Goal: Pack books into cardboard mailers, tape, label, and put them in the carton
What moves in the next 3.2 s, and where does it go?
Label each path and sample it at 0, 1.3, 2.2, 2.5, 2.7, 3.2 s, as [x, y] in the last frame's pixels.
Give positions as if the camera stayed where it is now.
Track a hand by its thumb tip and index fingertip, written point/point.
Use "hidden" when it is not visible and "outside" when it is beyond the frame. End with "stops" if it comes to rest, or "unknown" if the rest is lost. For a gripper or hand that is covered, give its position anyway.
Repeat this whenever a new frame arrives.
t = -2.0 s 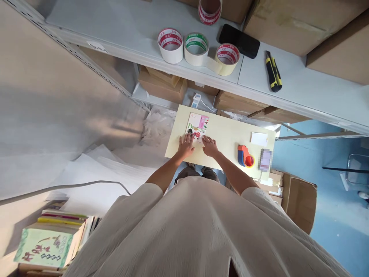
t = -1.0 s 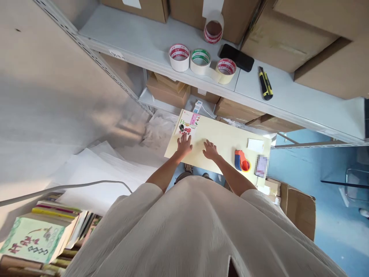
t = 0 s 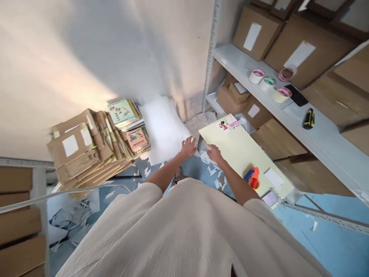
white foam wrapping sheet: [164, 129] [159, 125] [174, 125] [186, 129] [198, 134] [219, 143]
left hand: [195, 148]/[196, 138] [163, 145]/[166, 137] [167, 139]/[168, 131] [184, 138]/[185, 130] [198, 141]/[201, 133] [212, 147]/[215, 140]
right hand: [208, 151]/[207, 145] [174, 142]/[174, 143] [202, 137]/[201, 138] [213, 143]/[212, 143] [226, 147]/[224, 147] [240, 154]/[238, 152]

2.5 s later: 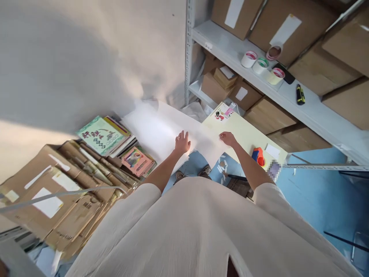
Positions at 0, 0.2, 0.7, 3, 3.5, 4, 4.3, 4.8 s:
small book with pink and white cover: [223, 113] [223, 113] [223, 113] [227, 113] [236, 126] [228, 133] stops
white foam wrapping sheet: [190, 132] [201, 134] [219, 137] [212, 132] [220, 127] [219, 129] stops
left hand: [189, 142]/[187, 133] [203, 140]/[203, 131] [216, 141]/[215, 132] [213, 134]/[216, 123] [215, 128]/[217, 122] [219, 138]/[221, 131] stops
right hand: [220, 137]/[218, 138] [233, 138]/[230, 138] [243, 139]/[240, 138] [231, 120]/[230, 119] [238, 133]/[239, 134] [230, 144]/[230, 143] [237, 151]/[241, 151] [239, 154]/[242, 154]

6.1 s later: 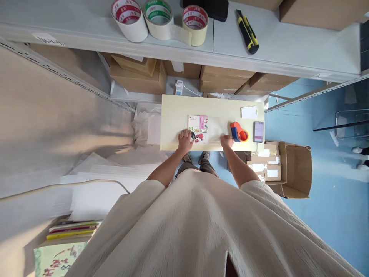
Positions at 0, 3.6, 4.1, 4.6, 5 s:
small book with pink and white cover: [198, 129] [203, 129] [208, 127] [211, 123] [193, 126]
white foam wrapping sheet: [186, 131] [201, 130] [206, 128] [209, 124] [193, 126]
left hand: [192, 141]/[191, 130] [196, 136]/[193, 131] [202, 136]/[199, 130] [194, 129]/[193, 125] [182, 128]/[180, 127]
right hand: [222, 137]/[224, 136] [211, 133]/[210, 132] unknown

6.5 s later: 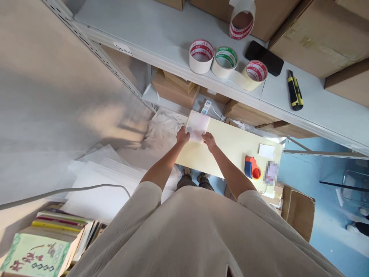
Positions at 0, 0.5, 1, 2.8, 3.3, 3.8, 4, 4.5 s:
left hand: [187, 134]/[187, 128] [192, 140]/[191, 134] [191, 170]/[188, 162] outside outside outside outside outside
right hand: [201, 135]/[204, 132] [208, 143]/[208, 141] [209, 170]/[208, 167] unknown

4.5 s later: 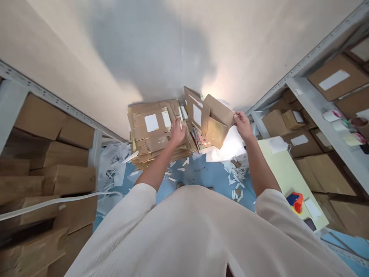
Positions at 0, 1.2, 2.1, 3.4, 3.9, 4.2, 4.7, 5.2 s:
brown cardboard mailer with white labels: [209, 119] [306, 165] [311, 164] [308, 169] [301, 171] [300, 171] [294, 170] [290, 168]
orange and blue tape dispenser: [295, 202] [295, 202] [295, 202] [297, 194] [296, 196] [312, 200] [324, 179] [312, 176]
left hand: [185, 124]/[181, 118] [276, 145]/[275, 143] [290, 156]/[289, 155] [297, 170]/[304, 167] [289, 173]/[296, 171] [291, 172]/[297, 171] [292, 174]/[298, 171] [290, 165]/[295, 162]
right hand: [232, 113]/[232, 115] [314, 178]/[323, 178] [333, 181]/[318, 179] [294, 194]/[292, 195] [294, 197]/[291, 196] [318, 208]/[312, 206] [331, 181]/[325, 188] [310, 179]/[314, 181]

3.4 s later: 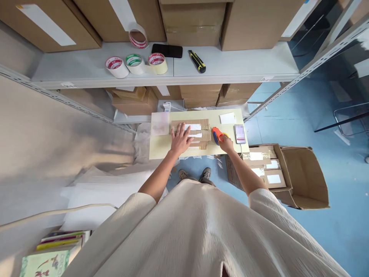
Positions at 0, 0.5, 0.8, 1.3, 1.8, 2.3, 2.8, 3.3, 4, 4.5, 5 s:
orange and blue tape dispenser: [217, 135] [219, 135] [224, 127] [205, 120] [200, 125] [200, 126] [196, 126] [195, 126] stops
left hand: [192, 138]/[191, 126] [194, 143]/[194, 132] [195, 139]/[195, 129] [196, 137]/[196, 127] [187, 136]/[186, 126] [186, 125]/[185, 123] [186, 127]/[178, 121] [173, 131]/[166, 128] [180, 132]/[176, 129] [179, 133]/[178, 128] [192, 140]/[183, 123]
right hand: [217, 140]/[218, 140] [220, 139]/[219, 138] [231, 130]/[229, 130] [207, 121]/[214, 121] [203, 133]/[207, 125] [202, 134]/[206, 125] [200, 133]/[203, 124] [201, 132]/[202, 124] stops

